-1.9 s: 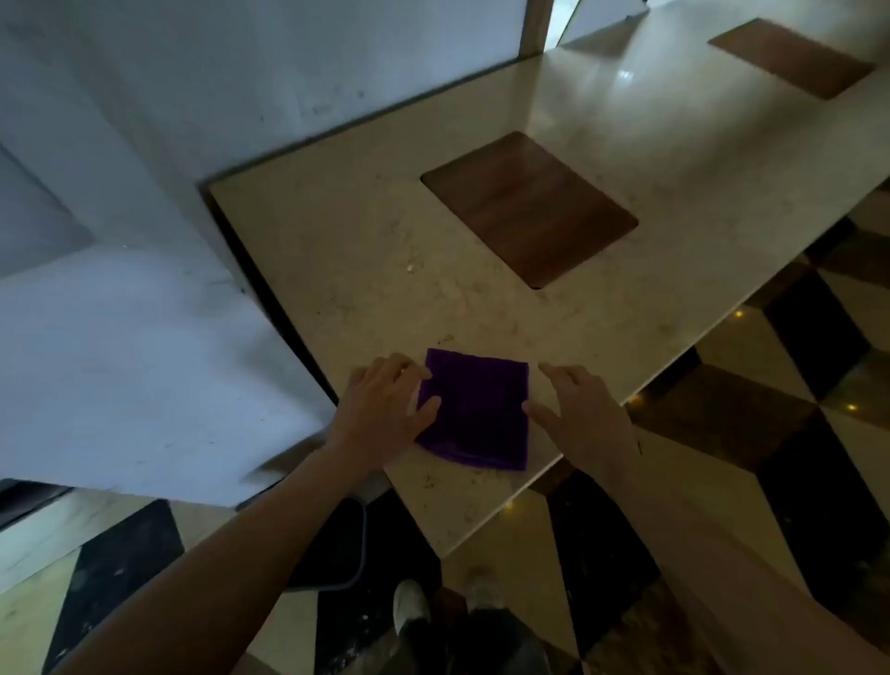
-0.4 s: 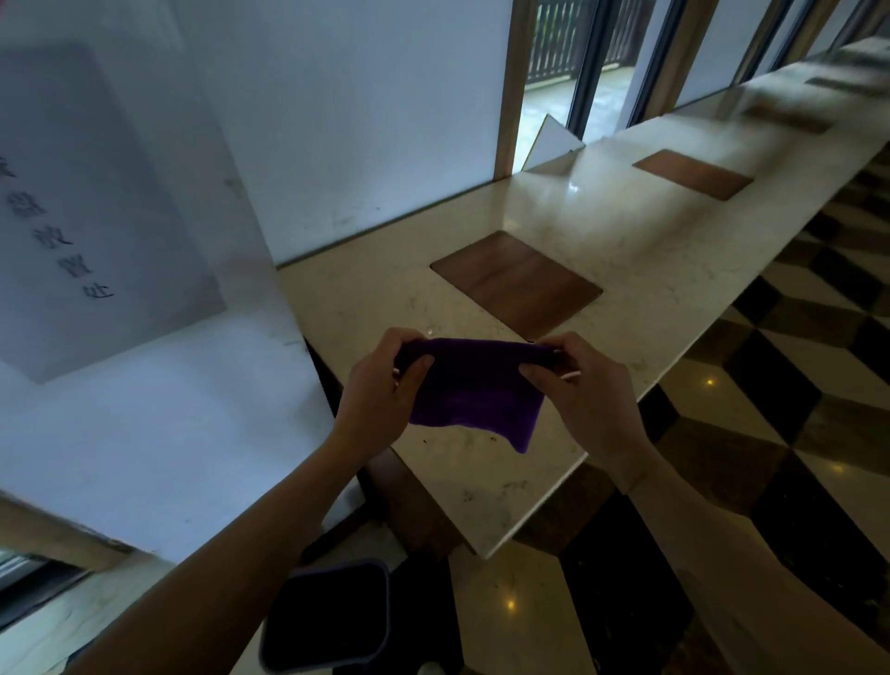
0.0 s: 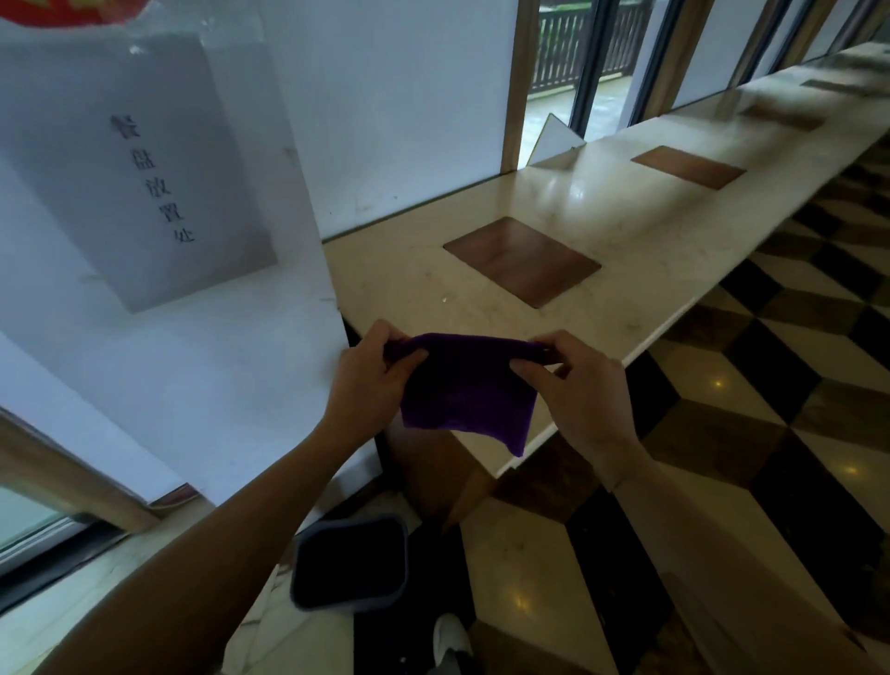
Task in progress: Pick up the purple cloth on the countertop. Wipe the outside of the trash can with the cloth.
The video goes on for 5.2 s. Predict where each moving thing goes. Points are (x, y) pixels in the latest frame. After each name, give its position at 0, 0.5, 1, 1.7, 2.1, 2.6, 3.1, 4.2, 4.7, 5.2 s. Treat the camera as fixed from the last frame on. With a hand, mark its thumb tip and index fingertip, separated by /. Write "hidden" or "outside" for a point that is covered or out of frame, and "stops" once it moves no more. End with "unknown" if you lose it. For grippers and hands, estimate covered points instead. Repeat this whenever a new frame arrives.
purple cloth: (470, 387) (384, 502) (373, 560) (383, 621) (389, 630) (370, 617) (385, 617) (390, 620) (429, 612) (427, 620)
gray plastic trash can: (350, 564) (350, 564) (350, 564) (350, 564) (357, 590) (381, 620) (364, 624) (371, 626) (369, 640) (368, 613)
left hand: (419, 352)/(411, 354) (347, 470)/(333, 468) (363, 596)/(362, 582) (335, 612)/(328, 607) (346, 584)/(337, 597) (333, 597)/(336, 616) (321, 606)/(322, 624) (329, 613)/(327, 635) (326, 630)/(327, 650) (374, 534)/(367, 539)
right hand: (519, 362)/(521, 350) (449, 470)/(449, 458) (387, 551)/(390, 539) (394, 618)/(399, 607) (383, 621)/(392, 613) (336, 624)/(349, 595) (352, 622)/(364, 594) (368, 626)/(379, 600) (419, 610)/(432, 600) (417, 622)/(429, 604)

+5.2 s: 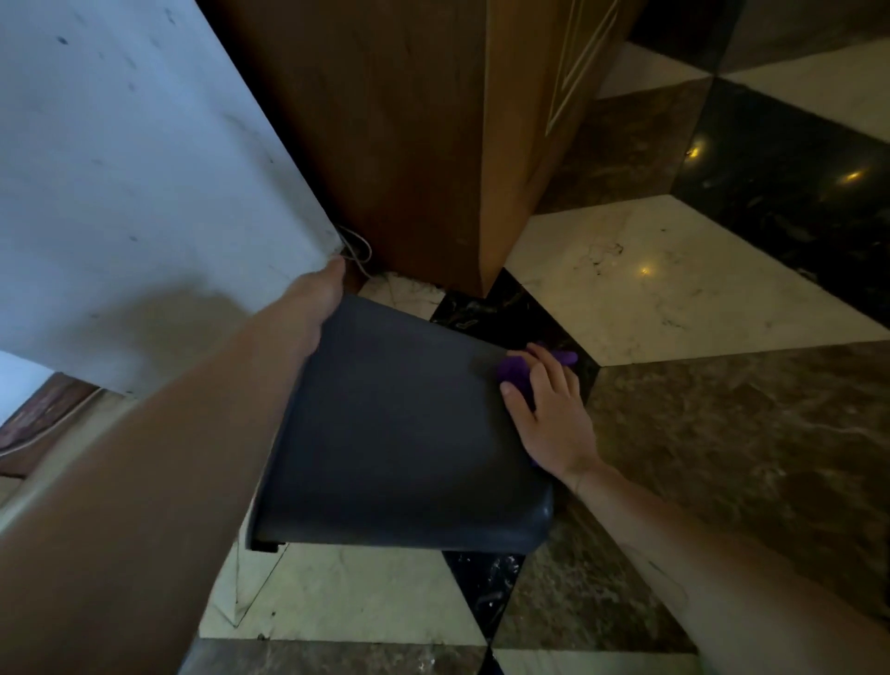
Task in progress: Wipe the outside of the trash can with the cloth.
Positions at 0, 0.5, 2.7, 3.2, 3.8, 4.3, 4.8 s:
purple cloth: (526, 370) (549, 359) hidden hidden hidden (540, 388) (532, 435)
gray plastic trash can: (410, 431) (391, 411) hidden hidden hidden (366, 414) (378, 404)
left hand: (340, 258)/(339, 295) (267, 331)/(302, 354) unknown
right hand: (508, 382)/(515, 353) (541, 345)/(532, 335) unknown

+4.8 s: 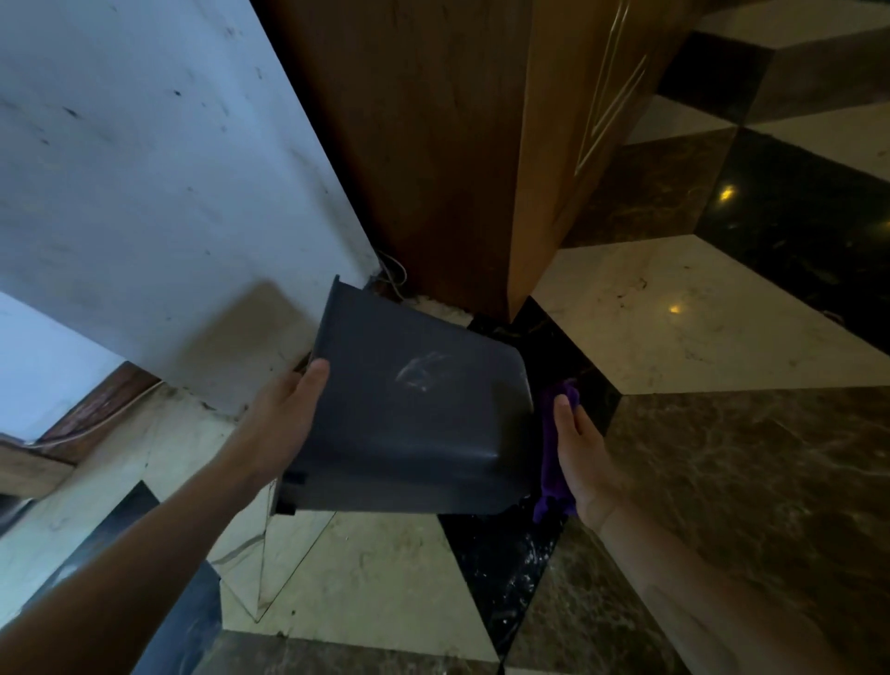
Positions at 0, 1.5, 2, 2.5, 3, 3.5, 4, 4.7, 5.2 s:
purple cloth: (553, 452) (534, 369) (392, 372) (529, 365) (553, 371) (567, 406) (595, 353) (408, 317) (548, 330)
gray plastic trash can: (410, 411) (436, 408) (437, 420) (426, 415) (429, 436) (428, 388) (431, 394) (465, 381) (451, 374)
left hand: (321, 357)/(342, 394) (348, 431)/(373, 441) (356, 435)/(373, 453) (360, 437)/(379, 456) (361, 287)/(375, 308) (339, 307)/(358, 339) (336, 324)/(370, 373) (371, 364)/(408, 400) (360, 343)/(391, 389)
right hand: (559, 395)/(549, 394) (532, 366)/(532, 364) (370, 400)/(363, 357) (525, 372)/(533, 362) (547, 375)/(554, 379) (583, 373)/(587, 365) (594, 344)/(579, 340) (412, 345)/(403, 295) (555, 337)/(546, 343)

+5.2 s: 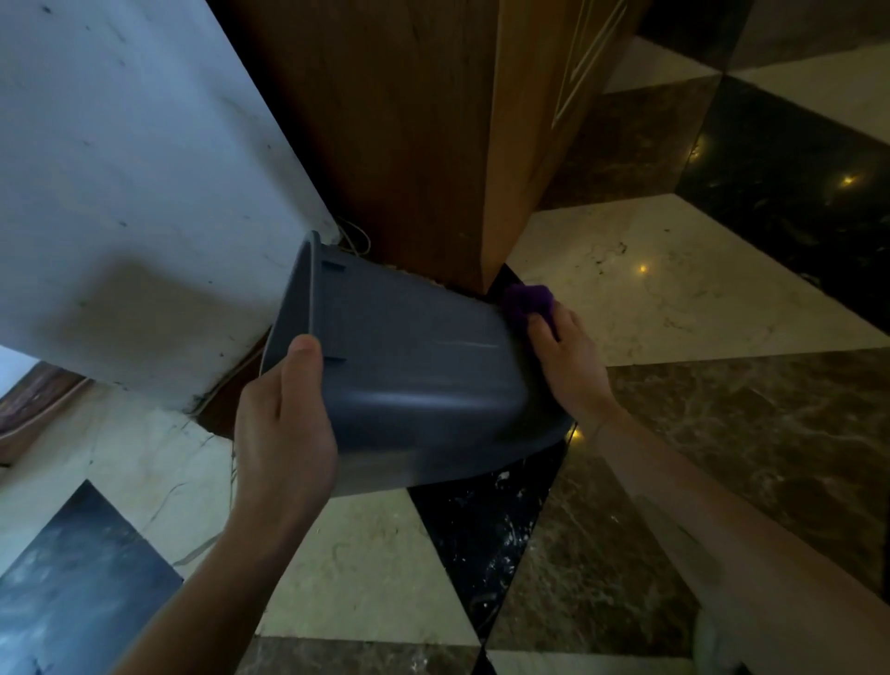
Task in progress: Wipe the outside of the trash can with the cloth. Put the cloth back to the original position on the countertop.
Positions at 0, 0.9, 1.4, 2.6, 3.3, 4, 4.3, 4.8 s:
purple cloth: (526, 306) (437, 306) (516, 310) (529, 448) (512, 330) (447, 275) (470, 250) hidden
gray plastic trash can: (417, 369) (383, 392) (388, 392) (391, 364) (372, 399) (323, 360) (314, 332) (314, 332)
left hand: (304, 338)/(347, 389) (261, 371)/(306, 432) (257, 275)/(270, 277) (335, 334)/(348, 330) (312, 474)/(325, 417) (268, 448)/(266, 422) (271, 437)/(255, 403) unknown
right hand: (534, 313)/(524, 319) (421, 322)/(423, 288) (512, 316)/(510, 320) (528, 402)/(528, 397) (466, 275)/(464, 286) (416, 270)/(415, 259) (434, 230)/(443, 226) unknown

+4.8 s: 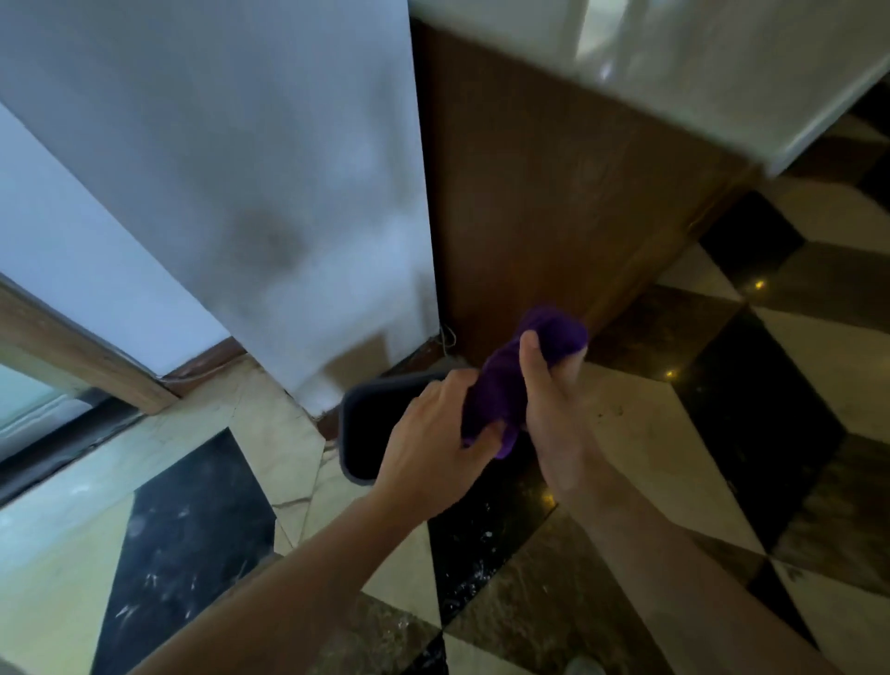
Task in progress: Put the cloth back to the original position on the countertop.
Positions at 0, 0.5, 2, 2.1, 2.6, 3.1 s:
purple cloth: (515, 376) hidden outside outside outside (691, 24)

